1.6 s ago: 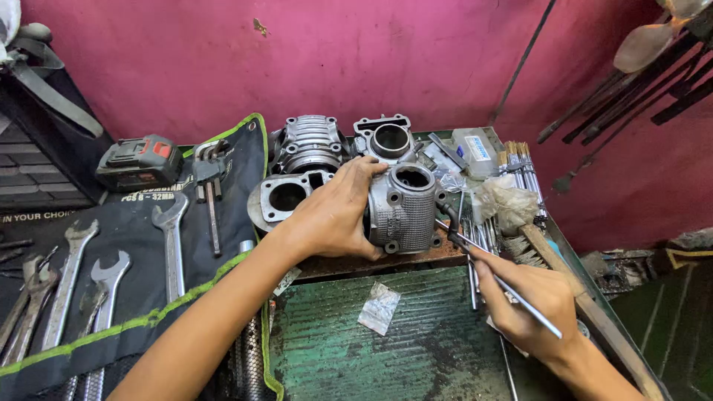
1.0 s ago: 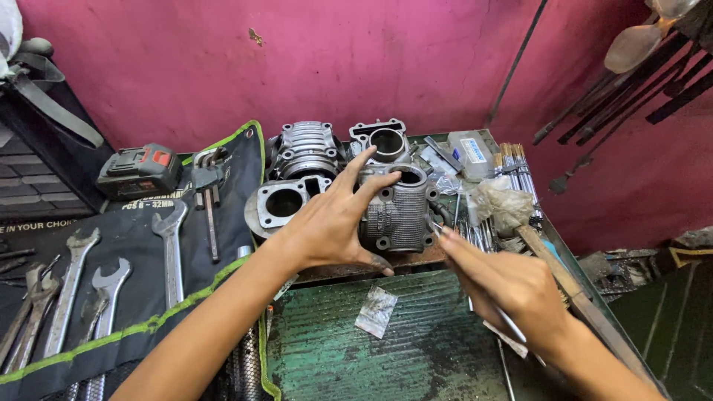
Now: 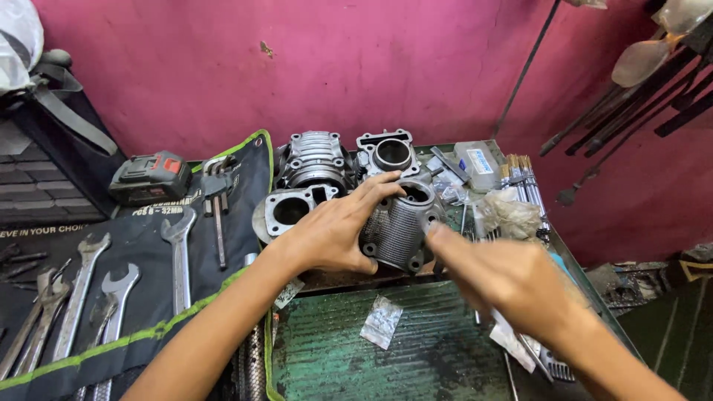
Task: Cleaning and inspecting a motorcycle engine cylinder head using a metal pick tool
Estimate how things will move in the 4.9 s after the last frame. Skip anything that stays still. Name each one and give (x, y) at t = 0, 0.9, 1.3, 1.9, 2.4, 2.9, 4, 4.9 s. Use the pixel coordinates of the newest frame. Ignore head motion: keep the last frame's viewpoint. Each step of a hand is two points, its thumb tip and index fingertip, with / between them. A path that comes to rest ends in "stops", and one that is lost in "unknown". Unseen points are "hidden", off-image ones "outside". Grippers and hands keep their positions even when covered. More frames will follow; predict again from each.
thin silver-handled brush: (479, 296) (441, 310) (436, 311) (480, 306) (463, 295) (475, 292) (423, 306) (488, 297)
left hand: (369, 273)/(402, 192) (368, 273)/(402, 194) (368, 275)/(402, 194) (368, 271)/(404, 193) (362, 270)/(397, 181) (373, 271)/(405, 190) (368, 272)/(396, 178) (388, 258)/(392, 187)
right hand: (470, 258)/(437, 235) (433, 298)/(409, 272) (433, 303)/(409, 277) (450, 261)/(438, 239) (443, 263)/(426, 241) (449, 271)/(442, 250) (407, 299)/(387, 282) (460, 263)/(458, 248)

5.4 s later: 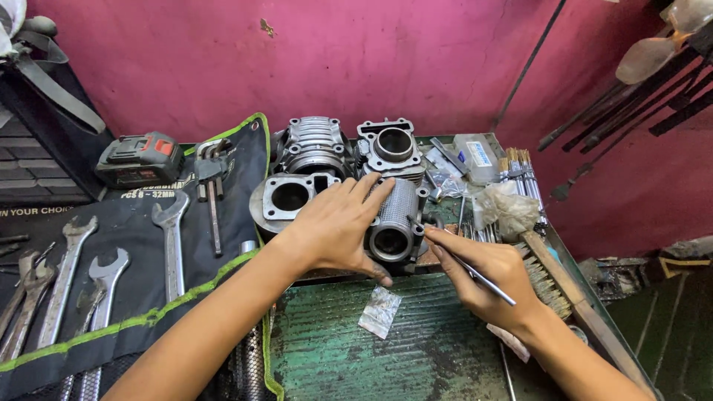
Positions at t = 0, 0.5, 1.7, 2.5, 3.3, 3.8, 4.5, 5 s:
thin silver-handled brush: (467, 266) (467, 282) (452, 293) (449, 299) (438, 302) (424, 308) (432, 312) (451, 299)
left hand: (387, 292)/(391, 178) (376, 270)/(387, 176) (385, 279)/(392, 179) (380, 279)/(391, 179) (371, 294)/(391, 178) (370, 278)/(391, 177) stops
right hand: (439, 254)/(429, 234) (437, 275)/(422, 257) (424, 287)/(409, 262) (425, 293)/(409, 272) (421, 295)/(397, 268) (416, 300)/(391, 277) (418, 304)/(396, 282) (428, 295)/(414, 272)

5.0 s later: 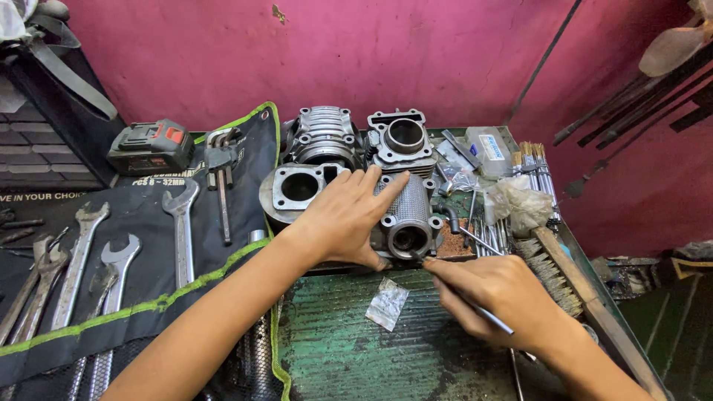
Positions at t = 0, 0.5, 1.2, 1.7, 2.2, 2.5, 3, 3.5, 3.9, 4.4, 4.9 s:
thin silver-handled brush: (462, 294) (475, 293) (527, 284) (520, 264) (527, 261) (519, 262) (528, 257) (481, 267) (487, 266) (512, 258) (521, 259)
left hand: (379, 272)/(405, 173) (385, 272)/(415, 181) (408, 247)/(407, 173) (413, 225)/(421, 186) (385, 257)/(402, 190) (402, 270)/(409, 188) (402, 267)/(415, 177) (401, 269)/(417, 178) (403, 268)/(415, 178) (402, 266)/(414, 176) (404, 271)/(416, 179)
right hand: (439, 289)/(426, 266) (448, 279)/(436, 260) (496, 253)/(494, 233) (494, 239)/(490, 217) (502, 233)/(493, 216) (485, 247)/(494, 222) (489, 233)/(491, 217) (449, 255)/(442, 232) (456, 252)/(447, 229) (473, 241)/(469, 224) (484, 240)/(478, 231)

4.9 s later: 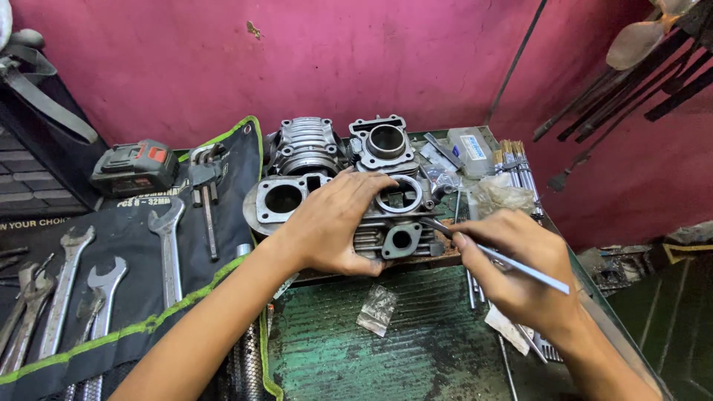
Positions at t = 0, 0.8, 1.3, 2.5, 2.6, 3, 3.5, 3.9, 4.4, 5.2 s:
thin silver-handled brush: (496, 256) (493, 267) (491, 289) (491, 275) (498, 269) (504, 283) (497, 278) (506, 280) (509, 258) (504, 255)
right hand: (460, 240)/(453, 231) (458, 252)/(452, 232) (455, 274)/(453, 252) (462, 268)/(458, 241) (465, 258)/(456, 234) (464, 267)/(461, 245) (457, 264)/(444, 243) (468, 259)/(460, 241) (466, 250)/(454, 233) (462, 249)/(454, 230)

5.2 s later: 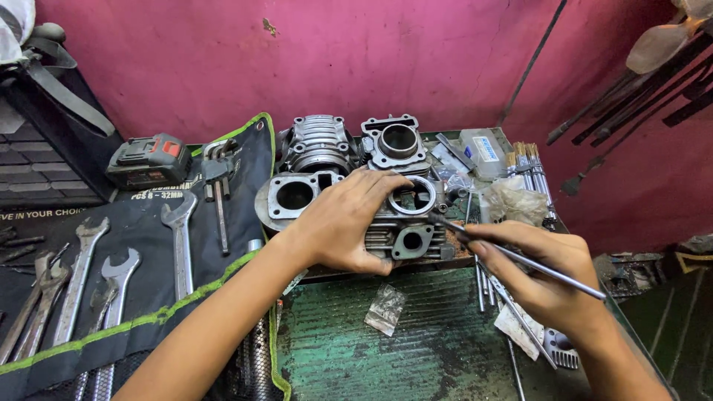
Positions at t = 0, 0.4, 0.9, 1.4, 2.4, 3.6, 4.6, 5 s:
thin silver-handled brush: (519, 258) (534, 264) (532, 260) (522, 255) (443, 220) (432, 230) (461, 231) (487, 217)
left hand: (394, 275)/(408, 183) (395, 274)/(408, 183) (395, 273)/(406, 182) (395, 274)/(408, 183) (388, 270)/(394, 178) (387, 267)/(391, 177) (388, 267)/(389, 174) (390, 261)/(386, 172)
right hand: (476, 251)/(469, 231) (494, 252)/(488, 239) (487, 246)/(479, 232) (485, 245)/(476, 234) (408, 227)/(407, 213) (399, 227)/(394, 221) (422, 228)/(414, 216) (441, 216)/(431, 211)

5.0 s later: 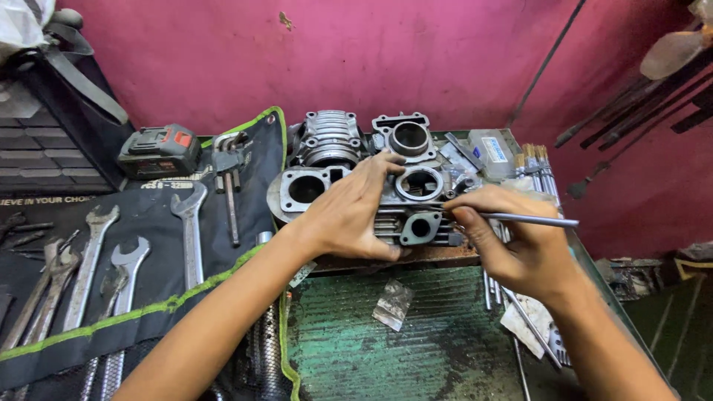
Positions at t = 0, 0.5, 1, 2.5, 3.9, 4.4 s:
finned metal cylinder head: (414, 208) (407, 201) (402, 197) (417, 220) stops
thin silver-handled brush: (504, 216) (492, 227) (480, 233) (501, 216) (526, 177) (533, 161)
left hand: (401, 257)/(400, 169) (398, 252)/(394, 158) (392, 242)/(386, 158) (408, 256)/(413, 184) stops
right hand: (458, 214)/(448, 209) (445, 229)/(434, 220) (434, 223)/(424, 222) (452, 213)/(445, 219) (502, 176)/(491, 196) (518, 158)/(501, 169)

